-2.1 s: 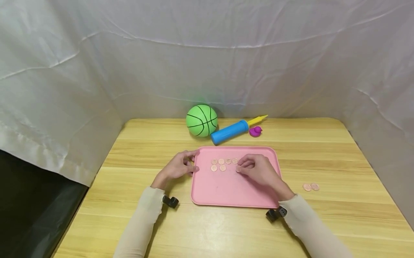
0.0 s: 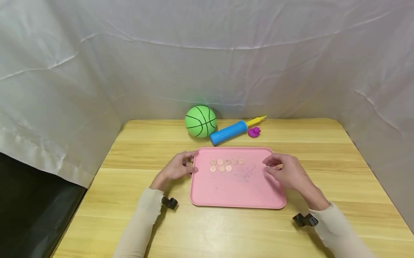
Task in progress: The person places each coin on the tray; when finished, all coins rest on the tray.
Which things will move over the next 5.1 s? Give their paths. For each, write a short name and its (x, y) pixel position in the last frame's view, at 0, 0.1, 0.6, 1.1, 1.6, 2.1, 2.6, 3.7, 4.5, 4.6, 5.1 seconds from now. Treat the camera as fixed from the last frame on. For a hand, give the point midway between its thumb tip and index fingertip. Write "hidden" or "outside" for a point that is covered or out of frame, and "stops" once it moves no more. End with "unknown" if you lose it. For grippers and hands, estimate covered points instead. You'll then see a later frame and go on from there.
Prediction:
copper coin: (306, 187) (306, 187) (306, 187) (306, 187) (306, 187) (305, 186) hidden (279, 174) (261, 169) (259, 169) (251, 165)
right hand: (266, 166) (268, 167) (285, 169) (297, 176) (303, 184) (300, 184) (301, 186) (278, 174) (261, 169) (260, 168) (253, 164)

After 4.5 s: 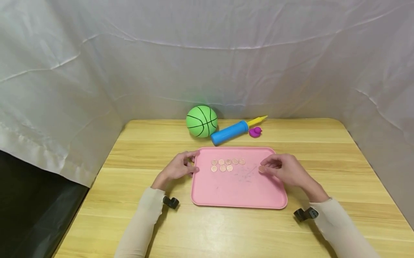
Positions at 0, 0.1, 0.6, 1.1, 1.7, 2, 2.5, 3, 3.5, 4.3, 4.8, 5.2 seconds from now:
copper coin: (262, 169) (261, 168) (252, 165) (243, 167) (237, 168) stops
copper coin: hidden hidden (315, 186) (315, 186) (315, 186) (315, 186) (315, 186) (315, 186) (315, 186) (315, 186) (314, 187) (306, 183)
right hand: (262, 169) (261, 168) (254, 164) (243, 165) (240, 163) (242, 158) (252, 163) (276, 167) (293, 167) (313, 180) (310, 183) (310, 184)

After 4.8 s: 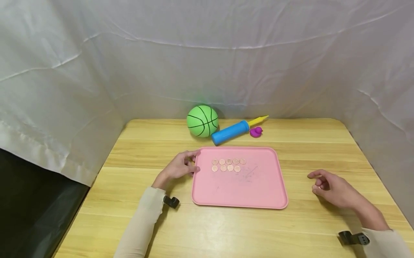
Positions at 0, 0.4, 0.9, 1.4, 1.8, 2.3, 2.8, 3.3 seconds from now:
copper coin: (315, 188) (307, 184) (297, 178) (272, 173) (259, 165) (250, 166) (246, 166) (245, 167)
right hand: (311, 183) (311, 184) (297, 175) (271, 172) (261, 164) (253, 164) (247, 165) (248, 162)

